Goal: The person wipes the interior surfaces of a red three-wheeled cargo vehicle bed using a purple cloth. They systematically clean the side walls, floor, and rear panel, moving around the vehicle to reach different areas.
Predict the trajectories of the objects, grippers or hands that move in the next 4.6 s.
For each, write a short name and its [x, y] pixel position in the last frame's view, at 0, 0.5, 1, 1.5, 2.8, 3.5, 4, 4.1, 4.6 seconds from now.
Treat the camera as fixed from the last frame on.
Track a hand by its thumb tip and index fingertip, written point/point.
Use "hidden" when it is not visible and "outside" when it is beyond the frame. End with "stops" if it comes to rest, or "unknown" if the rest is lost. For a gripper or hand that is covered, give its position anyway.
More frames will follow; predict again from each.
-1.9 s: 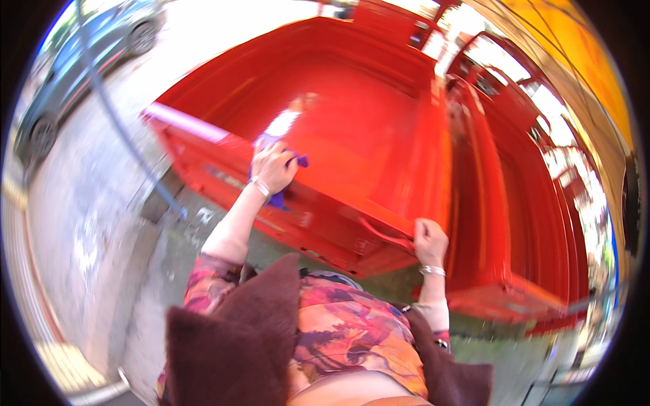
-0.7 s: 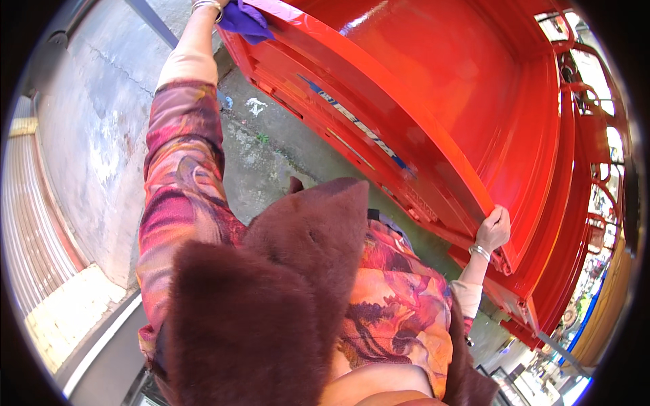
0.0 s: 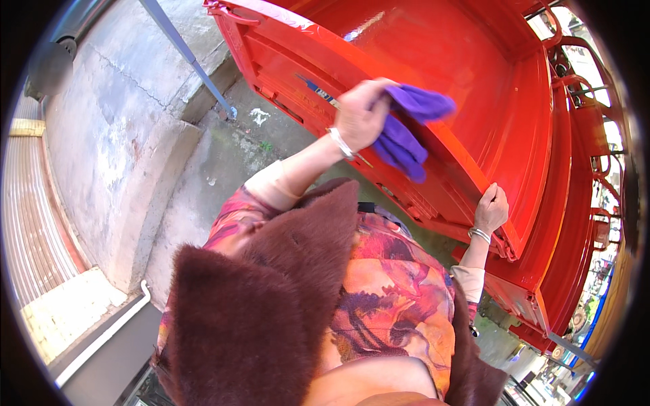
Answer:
purple cloth: [408, 124] [281, 75] [408, 170] [454, 246] [494, 218] [494, 254] [494, 197] [482, 199] [505, 238]
left hand: [380, 94]/[386, 85] [261, 41]/[254, 41] [408, 165]/[404, 158] [445, 239]/[455, 232] [481, 158]/[473, 150] [483, 170]/[473, 164] [493, 166]/[489, 157] [490, 168]/[487, 158] [486, 179]/[476, 170]
right hand: [493, 184]/[491, 188] [492, 186]/[489, 190] [483, 178]/[481, 186] [449, 261]/[469, 255] [483, 226]/[499, 221] [499, 254]/[509, 255] [490, 199]/[505, 192] [495, 196]/[506, 191] [519, 252]/[525, 252]

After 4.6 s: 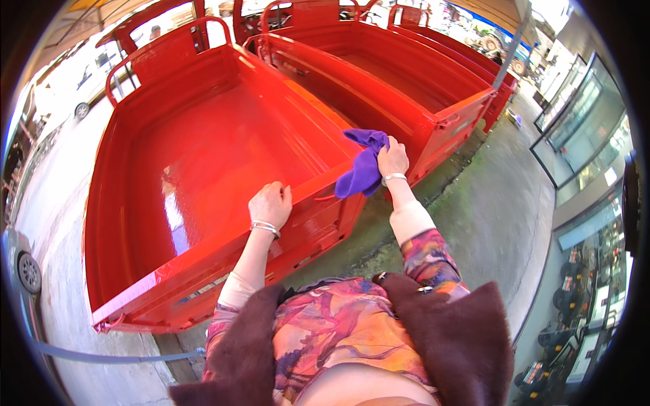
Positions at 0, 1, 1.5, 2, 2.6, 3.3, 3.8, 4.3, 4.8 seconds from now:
purple cloth: [364, 162] [315, 198] [292, 191] [410, 169] [323, 199] [288, 220] [338, 165] [356, 184] [347, 156]
left hand: [288, 188]/[280, 195] [280, 182]/[275, 187] [281, 183]/[275, 194] [282, 189]/[275, 196] [270, 178]/[265, 193] [256, 196]/[252, 191] [314, 147]/[301, 140] [355, 163]/[338, 158] [372, 161]/[365, 146]
right hand: [381, 147]/[384, 139] [318, 191]/[313, 174] [304, 197]/[299, 185] [415, 168]/[414, 165] [282, 204]/[283, 196] [321, 254]/[311, 244] [376, 184]/[370, 188] [393, 232]/[390, 237] [396, 216]/[392, 220]

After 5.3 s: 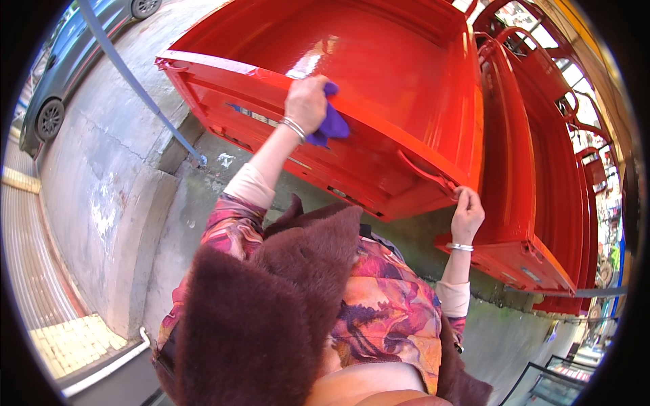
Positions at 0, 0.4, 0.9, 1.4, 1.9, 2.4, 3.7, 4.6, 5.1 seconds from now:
purple cloth: [329, 120] [207, 67] [184, 56] [356, 123] [410, 177] [467, 197] [457, 134] [400, 225] [460, 299]
left hand: [320, 91]/[325, 82] [192, 62]/[184, 60] [192, 56]/[185, 53] [361, 137]/[362, 124] [403, 174]/[408, 165] [393, 124]/[388, 120] [370, 106]/[358, 109] [383, 105]/[369, 105] [449, 167]/[453, 147]
right hand: [464, 192]/[460, 190] [452, 154]/[450, 159] [453, 158]/[453, 166] [448, 154]/[447, 161] [408, 180]/[410, 171] [468, 194]/[478, 195] [464, 121]/[468, 114] [388, 228]/[393, 224] [476, 303]/[474, 298]

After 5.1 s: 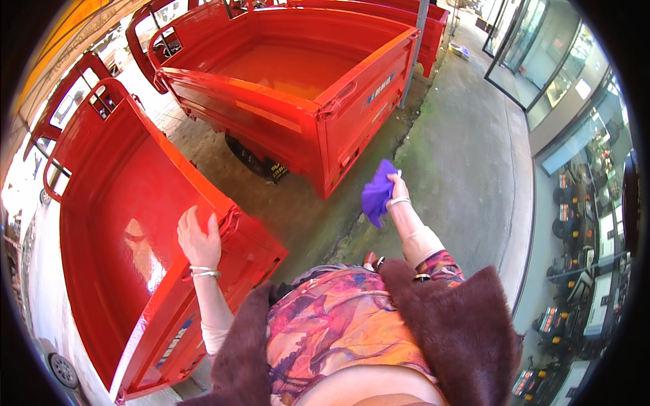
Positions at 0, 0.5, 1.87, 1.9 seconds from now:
purple cloth: [378, 193] [324, 105] [336, 95] [339, 95]
left hand: [209, 220]/[193, 211] [220, 205]/[195, 205] [327, 104]/[312, 97] [326, 105]/[313, 99]
right hand: [386, 174]/[382, 174] [309, 114]/[310, 104] [332, 97]/[330, 88] [336, 94]/[333, 85]

